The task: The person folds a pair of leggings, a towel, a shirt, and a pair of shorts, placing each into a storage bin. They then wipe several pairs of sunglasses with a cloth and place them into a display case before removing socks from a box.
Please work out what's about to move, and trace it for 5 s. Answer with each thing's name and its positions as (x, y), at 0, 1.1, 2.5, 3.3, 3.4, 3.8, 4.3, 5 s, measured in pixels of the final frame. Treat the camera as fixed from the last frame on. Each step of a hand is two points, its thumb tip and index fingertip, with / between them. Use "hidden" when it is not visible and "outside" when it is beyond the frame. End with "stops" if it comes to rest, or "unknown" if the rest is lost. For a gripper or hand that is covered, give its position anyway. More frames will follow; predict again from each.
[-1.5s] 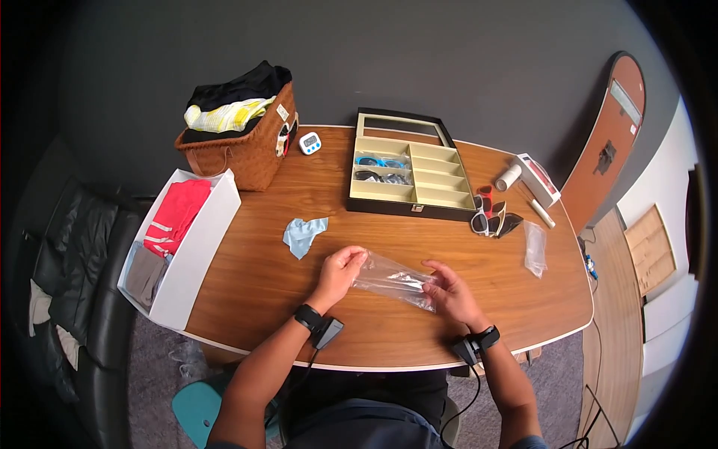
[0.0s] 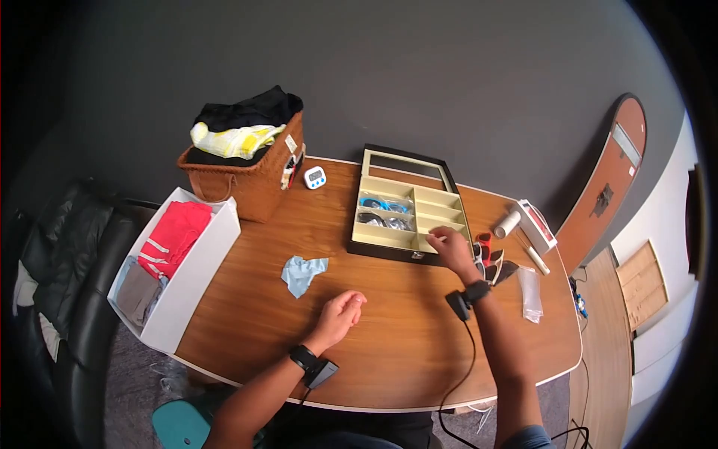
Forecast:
clear plastic sleeve with white label: (387, 222) (385, 302) (381, 305) (379, 304) (378, 302) (382, 308) (386, 318) (389, 326)
black sunglasses: (384, 222) (377, 301) (378, 302) (404, 320) (420, 324) (493, 255) (478, 241) (478, 241)
left hand: (359, 297)/(365, 304) (360, 295)/(360, 295) (353, 291)/(357, 295) (338, 283)/(347, 288) (336, 282)/(345, 288) (344, 285)/(352, 291) (353, 293)/(361, 300) (356, 293)/(360, 297)
right hand: (430, 238)/(434, 235) (423, 301)/(423, 304) (407, 324)/(409, 314) (433, 332)/(438, 330) (452, 332)/(455, 329) (503, 275)/(503, 277) (404, 314)/(403, 301) (417, 336)/(418, 337)

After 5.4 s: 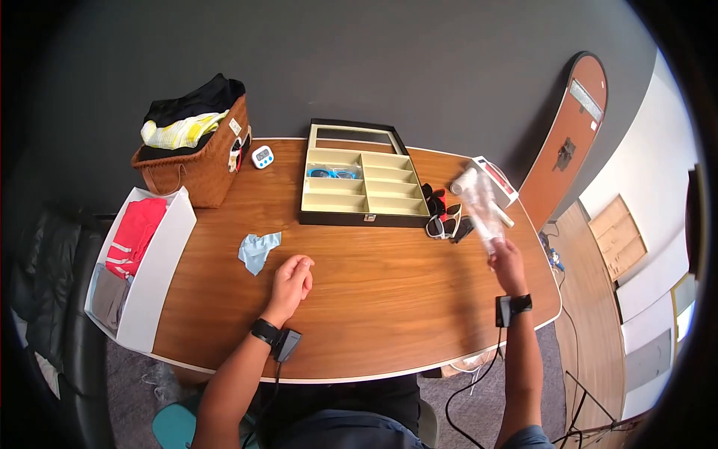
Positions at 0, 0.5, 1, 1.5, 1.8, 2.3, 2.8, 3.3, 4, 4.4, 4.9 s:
clear plastic sleeve with white label: (482, 210) (496, 246) (496, 246) (496, 246) (496, 246) (496, 246) (496, 246) (496, 246) (496, 246) (496, 246) hidden
clear plastic sleeve: (334, 173) (334, 173) (332, 171) (326, 164) (316, 210) (333, 275) (342, 270) (339, 278) (341, 276) (382, 298) (467, 229)
blue sunglasses: (332, 173) (332, 173) (329, 172) (325, 165) (315, 214) (330, 274) (340, 273) (341, 282) (449, 211) (447, 202) (447, 202)
left hand: (306, 260)/(314, 267) (309, 260)/(316, 268) (311, 263)/(318, 269) (310, 261)/(317, 268) (301, 257)/(300, 243) (317, 267)/(318, 266) (327, 277)/(325, 270) (312, 262)/(324, 267) (302, 257)/(313, 265) (357, 268)/(361, 275) (349, 265)/(349, 270)
right hand: (494, 241)/(491, 246) (501, 241)/(508, 238) (360, 168)/(366, 164) (351, 155)/(352, 159) (365, 187)/(365, 193) (372, 286)/(369, 269) (372, 273)/(371, 253) (368, 287)/(367, 281) (456, 219)/(457, 216) (391, 302)/(386, 295) (483, 243)/(479, 247)

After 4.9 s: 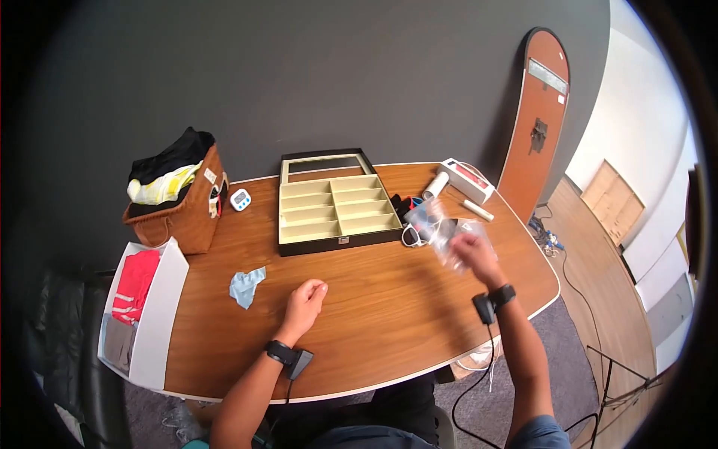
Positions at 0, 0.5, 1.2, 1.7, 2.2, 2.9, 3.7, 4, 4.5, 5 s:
clear plastic sleeve: (438, 232) (474, 239) stops
white sock box base: (463, 185) (463, 185) (459, 184) (455, 174) (347, 337) (336, 340) (326, 341) (326, 344) (317, 337) (315, 336)
white box lid with window: (469, 177) (469, 177) (465, 177) (462, 162) (345, 322) (338, 319) (331, 320) (332, 313) (388, 267) (393, 292)
coral and blue socks: hidden hidden hidden hidden (347, 321) (350, 312) (345, 311) (342, 307) (322, 320) (315, 332)
left hand: (326, 287)/(328, 292) (325, 294)/(328, 299) (319, 302)/(321, 306) (331, 301)/(327, 296) (311, 337)/(296, 303) (309, 351)/(288, 300) (300, 354)/(279, 297) (295, 356)/(275, 297) (281, 357)/(266, 305) (280, 365)/(257, 318)
right hand: (454, 243)/(451, 248) (484, 213)/(499, 198) (471, 195)/(481, 175) (478, 191)/(479, 169) (376, 345)/(363, 306) (359, 350)/(343, 312) (353, 344)/(340, 308) (355, 343)/(344, 307) (394, 300)/(394, 259) (388, 313)/(381, 288)

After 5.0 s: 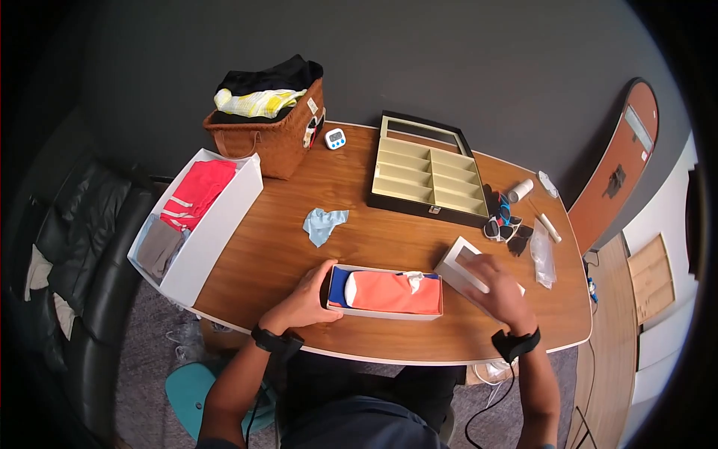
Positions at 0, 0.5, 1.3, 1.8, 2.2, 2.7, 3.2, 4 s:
coral and blue socks: (388, 291) (375, 288) (530, 189) (527, 192) (508, 193) (484, 198) (438, 227) (438, 227)
yellow and navy socks: hidden hidden (519, 215) (495, 232) (495, 234) (495, 234) (491, 229) (490, 240)
right hand: (467, 294)/(469, 267) (409, 297)/(402, 279) (537, 205)/(538, 214) (539, 178)/(534, 183) (519, 169)/(516, 181) (509, 184)/(506, 185) (487, 254)/(489, 241) (408, 299)/(404, 280)

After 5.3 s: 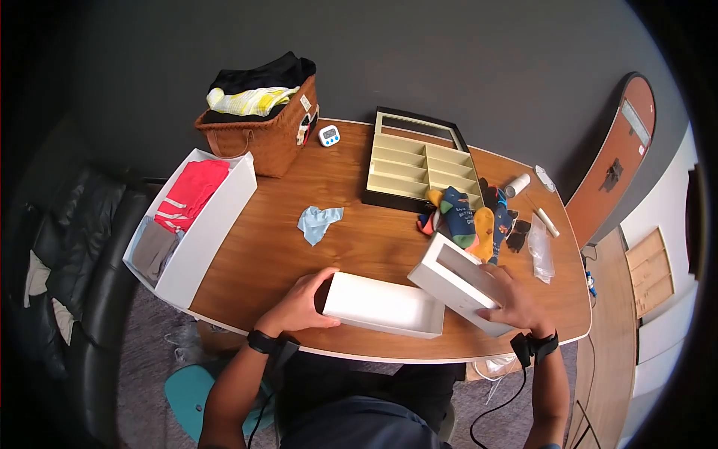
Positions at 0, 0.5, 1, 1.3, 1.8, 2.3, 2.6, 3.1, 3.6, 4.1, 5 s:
white sock box base: (383, 305) (371, 312) (377, 318) (384, 321) (574, 237) (562, 243) stops
white box lid with window: (464, 280) (374, 294) (382, 301) (390, 305) (584, 233) (570, 238) stops
yellow and navy socks: (490, 231) (490, 231) (490, 231) (490, 231) (490, 231) (490, 231) (490, 231) (490, 231) (488, 229) (480, 223) (445, 231)
navy socks with lettering and green toes: (457, 216) (457, 216) (457, 216) (457, 216) (457, 216) (457, 216) (457, 216) (429, 224) (465, 247) (456, 221) (419, 221)
left hand: (338, 322)/(335, 269) (337, 322)/(330, 263) (340, 324)/(333, 267) (341, 326)/(334, 267) (337, 313)/(329, 269) (338, 304)/(333, 275) (339, 301)/(338, 285) (333, 300)/(335, 288) (333, 300)/(334, 288) (331, 300)/(334, 288) (209, 231)/(196, 194)
right hand: (481, 315)/(484, 268) (404, 331)/(395, 284) (401, 332)/(393, 290) (423, 337)/(419, 293) (579, 258)/(594, 245) (569, 256)/(580, 245) (539, 236)/(548, 220) (441, 230)/(439, 215) (475, 253)/(490, 231) (461, 231)/(464, 219) (408, 262)/(400, 258)

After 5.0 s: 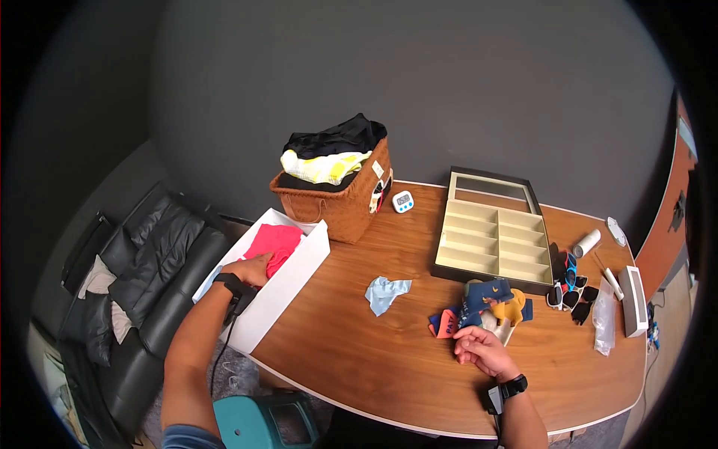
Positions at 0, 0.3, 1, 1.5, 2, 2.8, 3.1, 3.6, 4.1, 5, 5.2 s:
red shorts with white stripes: (273, 245) (272, 244) (260, 178) (350, 192) (350, 173) (455, 198) (451, 205) (432, 232) (437, 176) (454, 142) (476, 231)
pink and white towel: hidden hidden (308, 139) (415, 218) (415, 209) (465, 263) (465, 263) (465, 263) (466, 230) (464, 241) (444, 266)
light blue towel: hidden hidden (317, 193) (442, 307) stops
black and white striped garment: hidden hidden (334, 268) (368, 283) stops
left hand: (278, 291)/(269, 253) (280, 275)/(272, 255) (278, 171)/(271, 162) (373, 158)/(373, 167) (361, 129)/(368, 139) (478, 151)/(473, 158) (461, 132)/(463, 147) (447, 273)/(449, 248) (439, 199)/(432, 185) (459, 143)/(458, 143) (416, 214)/(411, 207)

